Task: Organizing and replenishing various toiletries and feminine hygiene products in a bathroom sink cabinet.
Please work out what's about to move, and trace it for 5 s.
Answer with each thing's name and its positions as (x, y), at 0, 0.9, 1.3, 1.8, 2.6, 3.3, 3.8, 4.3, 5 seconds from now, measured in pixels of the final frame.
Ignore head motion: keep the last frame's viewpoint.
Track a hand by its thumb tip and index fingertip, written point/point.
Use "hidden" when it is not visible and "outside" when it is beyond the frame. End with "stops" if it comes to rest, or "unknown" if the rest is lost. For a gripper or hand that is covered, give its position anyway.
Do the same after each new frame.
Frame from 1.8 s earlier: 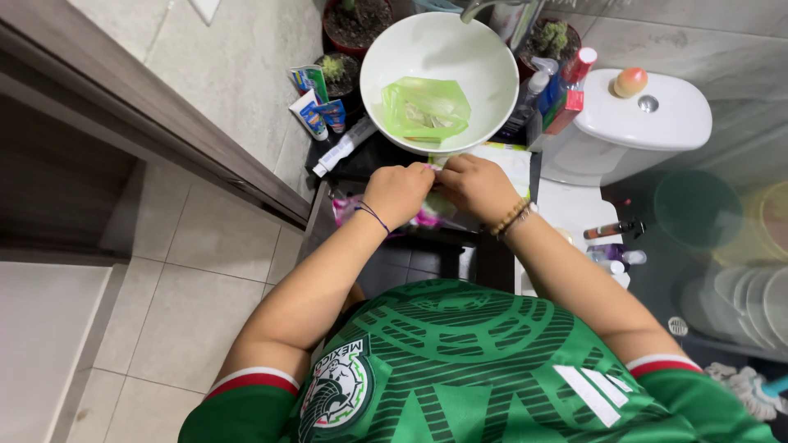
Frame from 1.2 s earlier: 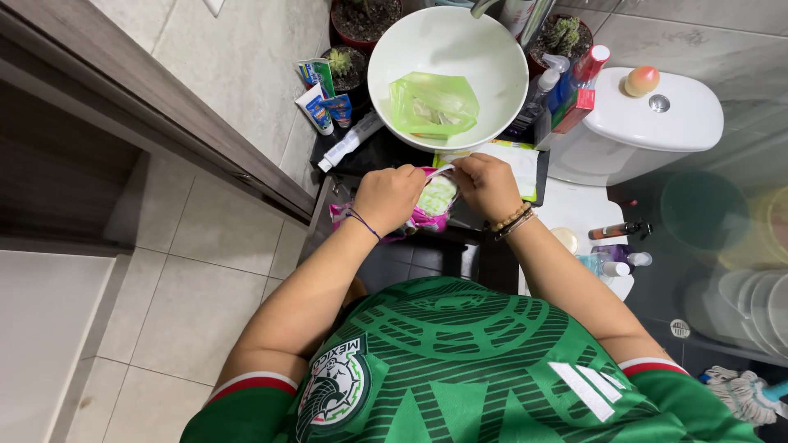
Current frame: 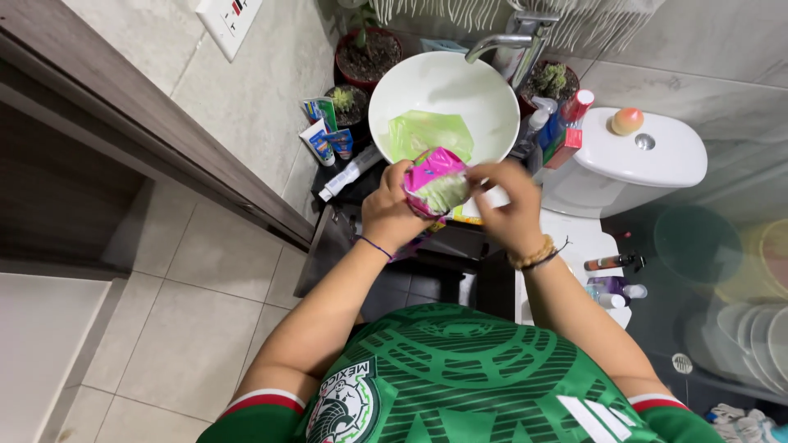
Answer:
small torn pink pad wrapper: (435, 178) (433, 185) (441, 183) (438, 183) (409, 195) (373, 182) (391, 175) stops
large opened pink pad pack: (358, 227) (358, 227) (358, 227) (358, 227) (358, 227) (358, 227) (351, 183) (414, 211) (455, 216)
stack of white and green pads: (442, 193) hidden hidden hidden (451, 196) (482, 211) (480, 198) (436, 210) (427, 237)
left hand: (442, 214)/(411, 162) (423, 201)/(428, 185) (441, 206)/(453, 207) (434, 206)/(443, 199) (407, 222)/(391, 177) (395, 202)/(351, 179) (371, 236)/(359, 216) (385, 271)/(381, 263) (430, 280)/(422, 273)
right hand: (485, 177)/(489, 158) (452, 204)/(463, 166) (463, 200)/(470, 185) (457, 207)/(467, 172) (447, 210)/(459, 188) (483, 222)/(490, 197) (488, 206)/(481, 193) (447, 212)/(432, 201) (428, 240)/(409, 229)

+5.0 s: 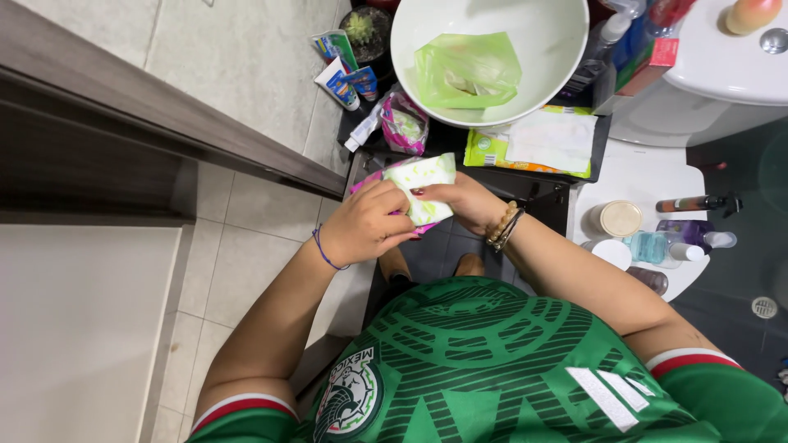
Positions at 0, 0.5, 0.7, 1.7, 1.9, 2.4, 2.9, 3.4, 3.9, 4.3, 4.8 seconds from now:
large opened pink pad pack: (384, 187) (415, 176) (417, 171) (439, 186) (441, 185) (419, 172) (371, 193) (366, 197) (273, 169) (241, 143) (269, 153)
stack of white and green pads: (422, 188) (414, 190) (418, 187) hidden hidden (434, 147) (422, 157) (420, 176) (378, 175) hidden hidden
left hand: (415, 240)/(405, 233) (408, 236)/(403, 231) (411, 231)/(406, 229) (431, 197)/(409, 138) (440, 196)/(421, 135) (450, 194)/(409, 131) (438, 192)/(363, 126) (427, 215)/(411, 154) (369, 210)/(359, 148) (328, 184)/(324, 149) (311, 187)/(326, 175)
right hand: (421, 192)/(403, 179) (414, 207)/(415, 192) (415, 209)/(411, 183) (439, 183)/(442, 147) (433, 184)/(439, 137) (444, 193)/(437, 149) (450, 203)/(427, 188) (446, 233)/(442, 126) (402, 219)/(414, 126) (368, 195)/(375, 144) (359, 210)/(372, 156)

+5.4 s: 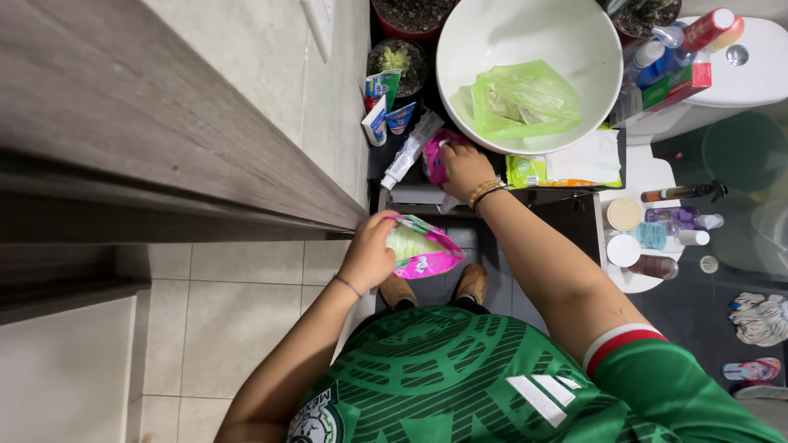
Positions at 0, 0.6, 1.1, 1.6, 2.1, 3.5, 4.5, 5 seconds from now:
large opened pink pad pack: (422, 247) (440, 237) (431, 242) (448, 226) (440, 243) (430, 218) (451, 219) (552, 246)
second stack of white and green pads: hidden hidden (483, 165) (528, 168) (448, 204) (489, 189) (450, 220) hidden
left hand: (384, 245)/(397, 222) (414, 225)/(432, 213) (409, 217)/(419, 221) (416, 173)/(424, 175) (417, 214)/(407, 203) (406, 230)/(410, 194) (420, 228)/(437, 190) (496, 261)/(529, 170)
right hand: (445, 186)/(443, 148) (444, 188)/(444, 155) (471, 185)/(478, 151) (540, 168)/(554, 123) (456, 198)/(446, 192) (501, 195)/(496, 179) (475, 237)/(488, 224) (593, 279)/(596, 270)

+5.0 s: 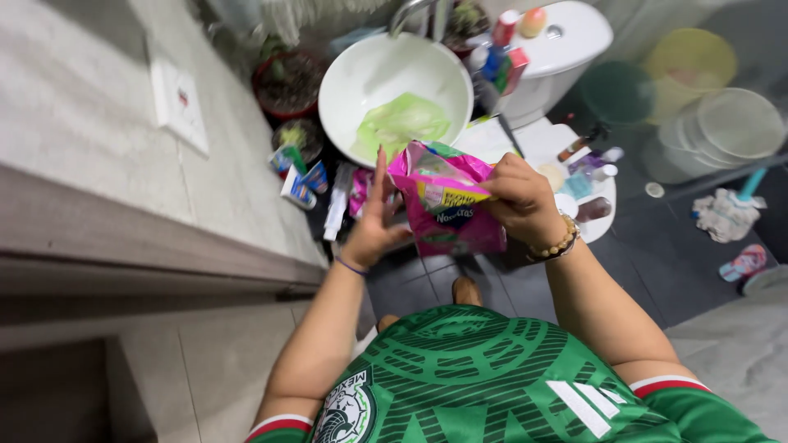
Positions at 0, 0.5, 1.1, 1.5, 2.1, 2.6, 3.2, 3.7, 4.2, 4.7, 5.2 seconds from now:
small torn pink pad wrapper: (362, 193) (362, 193) (362, 193) (362, 193) (362, 193) (362, 193) (362, 193) (365, 187) (382, 196) (411, 158) (399, 135)
large opened pink pad pack: (448, 199) (508, 203) outside outside outside outside stops
left hand: (413, 231)/(396, 159) (474, 225)/(474, 174) (581, 79)/(584, 58) outside outside outside (408, 41)/(396, 23) (331, 227)/(313, 210) (372, 200)/(347, 190) (394, 153)/(397, 148) (375, 141)/(369, 119)
right hand: (483, 203)/(473, 194) (499, 203)/(518, 195) (613, 79)/(618, 73) (650, 3)/(646, 0) (605, 10)/(608, 10) (587, 35)/(628, 15) (518, 25)/(529, 3) (388, 221)/(371, 206) (395, 203)/(388, 197) (421, 161)/(417, 153) (411, 123)/(401, 113)

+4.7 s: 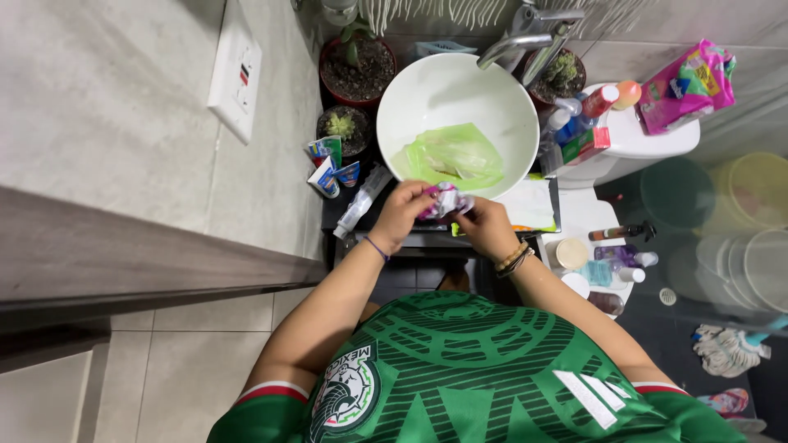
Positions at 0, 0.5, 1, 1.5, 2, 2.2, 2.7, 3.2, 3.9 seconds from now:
small torn pink pad wrapper: (445, 202) (449, 161) (433, 161) (435, 163) (454, 140) stops
light green plastic bag: (451, 156) (450, 154) (439, 149) (440, 162) (457, 137) stops
left hand: (430, 195)/(435, 191) (419, 168)/(423, 142) (408, 158)/(421, 124) (412, 176)/(425, 142) (402, 243)/(407, 218) (410, 271)/(412, 236) (420, 277)/(422, 245) (446, 251)/(446, 238) (429, 287)/(438, 276)
right hand: (453, 217)/(453, 207) (462, 168)/(458, 152) (436, 188)/(429, 180) (437, 175)/(441, 155) (496, 242)/(502, 217) (490, 276)/(510, 239) (469, 289)/(486, 260) (450, 272)/(465, 255) (464, 275)/(467, 267)

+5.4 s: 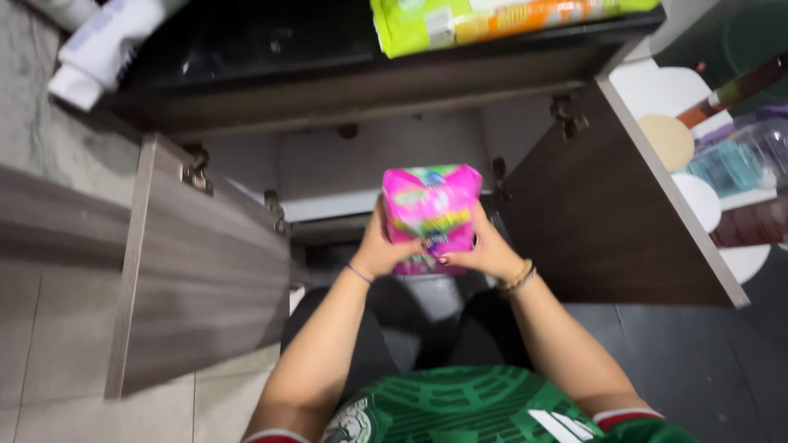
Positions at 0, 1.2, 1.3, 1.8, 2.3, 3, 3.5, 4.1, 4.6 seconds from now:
sealed pink pad pack: (431, 215) hidden hidden hidden hidden hidden hidden hidden outside

